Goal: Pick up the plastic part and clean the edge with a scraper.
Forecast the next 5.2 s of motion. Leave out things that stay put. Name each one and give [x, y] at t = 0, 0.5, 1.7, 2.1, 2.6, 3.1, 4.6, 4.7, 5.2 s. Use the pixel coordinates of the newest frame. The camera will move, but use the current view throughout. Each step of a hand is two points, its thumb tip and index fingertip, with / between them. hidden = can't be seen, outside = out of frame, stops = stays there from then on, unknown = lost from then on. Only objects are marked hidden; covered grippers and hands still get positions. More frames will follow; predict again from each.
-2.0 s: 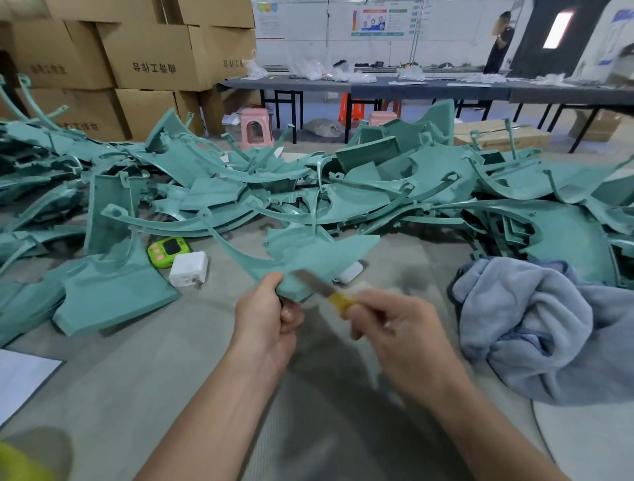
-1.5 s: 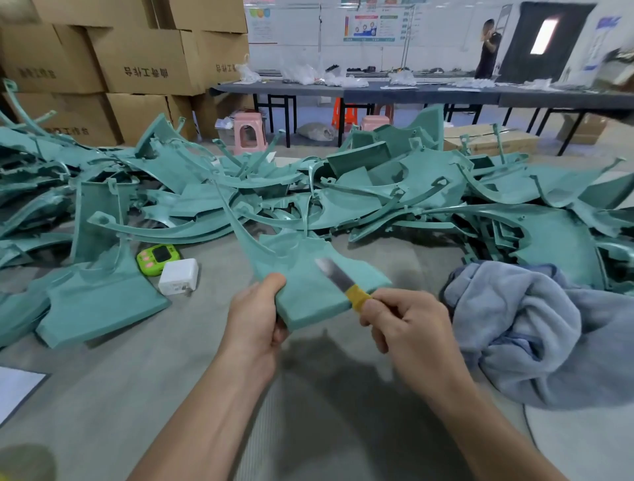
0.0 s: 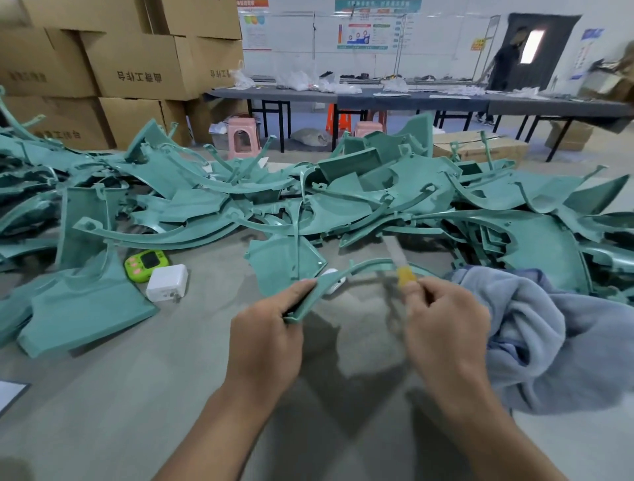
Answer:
green plastic part: [347, 272] [311, 247] [311, 334] [300, 326] [303, 327] [296, 329] [283, 312] [280, 302] [278, 291]
yellow-handled scraper: [403, 270] [452, 279] [381, 283] [361, 294] [380, 287] [357, 305] [363, 292] [336, 313] [332, 298]
left hand: [293, 312]/[313, 278] [278, 289]/[285, 282] [298, 325]/[307, 313] [290, 316]/[303, 306] [291, 321]/[311, 317] [284, 321]/[304, 319] [268, 303]/[280, 292] [264, 295]/[275, 287] [263, 292]/[272, 286]
right hand: [412, 280]/[408, 305] [455, 296]/[441, 311] [395, 291]/[401, 313] [377, 300]/[391, 319] [393, 293]/[393, 308] [367, 317]/[372, 331] [373, 304]/[368, 308] [352, 327]/[349, 335] [337, 316]/[342, 331]

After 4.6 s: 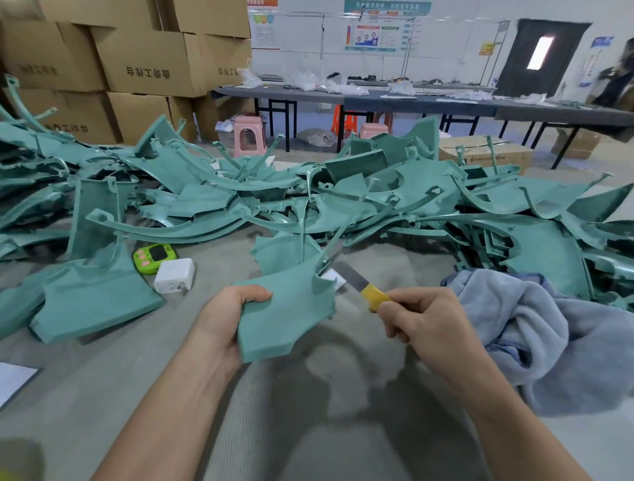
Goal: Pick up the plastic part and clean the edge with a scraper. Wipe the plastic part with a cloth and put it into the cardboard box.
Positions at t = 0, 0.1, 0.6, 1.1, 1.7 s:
green plastic part: [287, 307] [284, 298] [283, 287] [285, 286] [330, 249]
yellow-handled scraper: [367, 290] [340, 309] [336, 294] [363, 349] hidden
blue-gray cloth: [540, 337] [540, 337] [540, 337] [548, 338] [386, 323]
left hand: [273, 298]/[285, 288] [269, 290]/[280, 283] [268, 287]/[277, 281] [260, 287]/[280, 257] [319, 292]/[337, 295]
right hand: [375, 302]/[371, 305] [355, 323]/[351, 330] [340, 312]/[344, 327] [450, 317]/[471, 285] [305, 325]/[307, 290]

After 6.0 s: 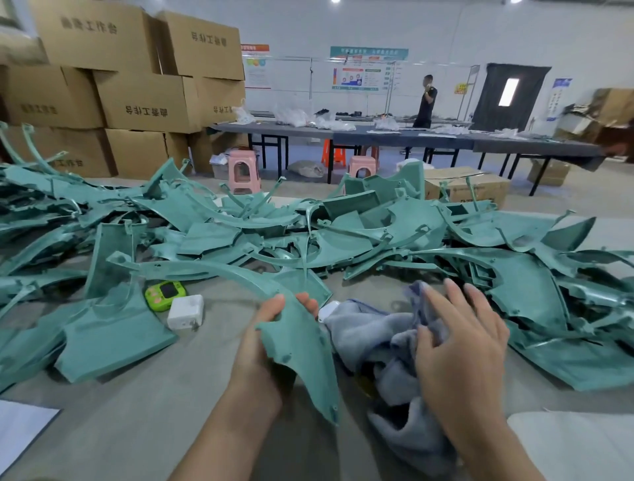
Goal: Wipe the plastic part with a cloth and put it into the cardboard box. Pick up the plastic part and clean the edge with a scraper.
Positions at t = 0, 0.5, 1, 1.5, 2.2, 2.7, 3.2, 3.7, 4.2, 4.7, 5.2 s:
green plastic part: [295, 337] [345, 356] [356, 331] [395, 318] [566, 472] hidden hidden hidden hidden hidden hidden
blue-gray cloth: [391, 367] [410, 371] stops
left hand: [292, 297]/[309, 296] [312, 305]/[300, 344] [332, 343]/[348, 318] [333, 317]/[326, 297] [375, 311]/[430, 348] unknown
right hand: [423, 330]/[422, 292] [373, 352]/[364, 309] [393, 337]/[404, 294] [412, 332]/[408, 314] outside/[590, 462] unknown

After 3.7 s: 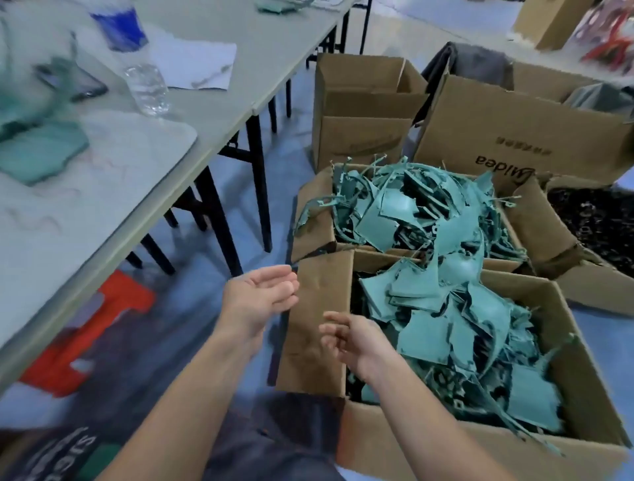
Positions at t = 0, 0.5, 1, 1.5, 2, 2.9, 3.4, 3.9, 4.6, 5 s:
left hand: [295, 289]/[293, 275] outside unknown
right hand: [332, 321]/[323, 319] outside unknown

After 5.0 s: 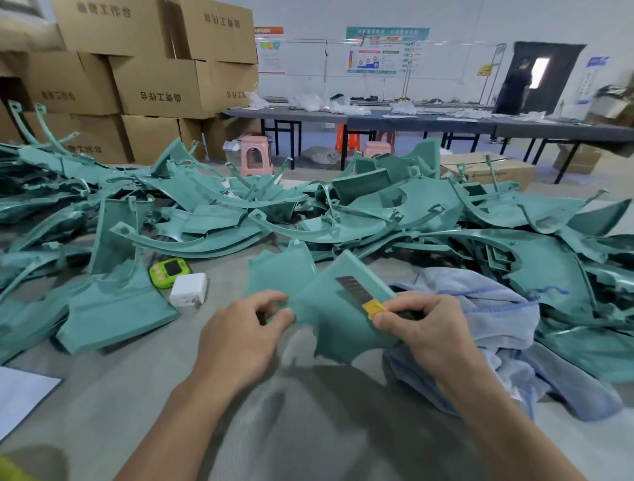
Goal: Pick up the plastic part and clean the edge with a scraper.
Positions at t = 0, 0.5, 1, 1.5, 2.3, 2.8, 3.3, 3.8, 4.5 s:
yellow-handled scraper: [369, 303] [413, 272] [407, 279] [396, 301] [401, 294] [391, 318] [426, 284] [379, 308] [376, 303]
green plastic part: [342, 307] [325, 279] [323, 286] [313, 291] [336, 294] [345, 298] [384, 314] [353, 313] [324, 290]
left hand: [292, 307]/[290, 293] [287, 285]/[291, 275] [295, 297]/[322, 300] [305, 329]/[322, 312] [322, 313]/[329, 302] [329, 318]/[334, 305] [359, 325]/[373, 334] [354, 373]/[356, 281] [329, 315]/[324, 266]
right hand: [372, 318]/[375, 314] [402, 290]/[392, 288] [398, 297]/[408, 303] [397, 305]/[402, 322] [403, 307]/[410, 321] [395, 327]/[407, 338] [424, 299]/[423, 300] [382, 322]/[382, 327] [382, 312]/[387, 321]

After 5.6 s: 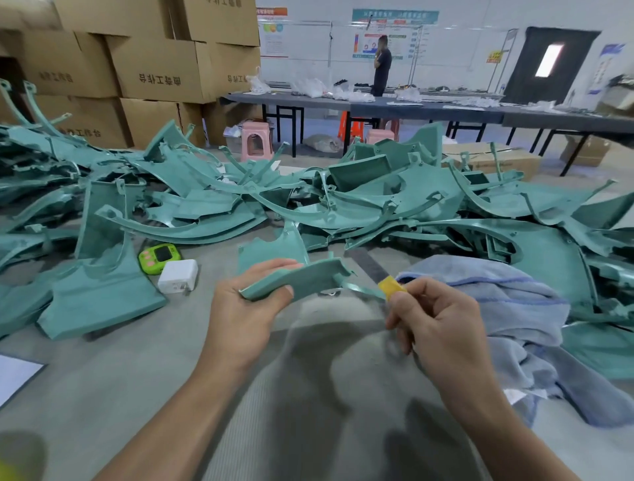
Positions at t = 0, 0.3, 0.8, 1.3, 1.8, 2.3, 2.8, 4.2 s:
yellow-handled scraper: [384, 283] [346, 285] [323, 293] [363, 277] [359, 290] [367, 297] [375, 288] [360, 299]
green plastic part: [302, 278] [296, 288] [305, 293] [306, 290] [306, 287] [305, 284] [304, 284] [289, 323]
left hand: [291, 290]/[301, 269] [290, 299]/[277, 305] [294, 307]/[285, 308] [295, 301]/[297, 294] [296, 298]/[294, 306] [294, 296]/[282, 303] [295, 297]/[283, 301] [274, 299]/[283, 296]
right hand: [391, 292]/[395, 313] [356, 294]/[364, 317] [335, 301]/[351, 324] [368, 289]/[367, 316] [362, 303]/[358, 331] [372, 310]/[368, 337] [373, 301]/[363, 321] [373, 312]/[381, 340]

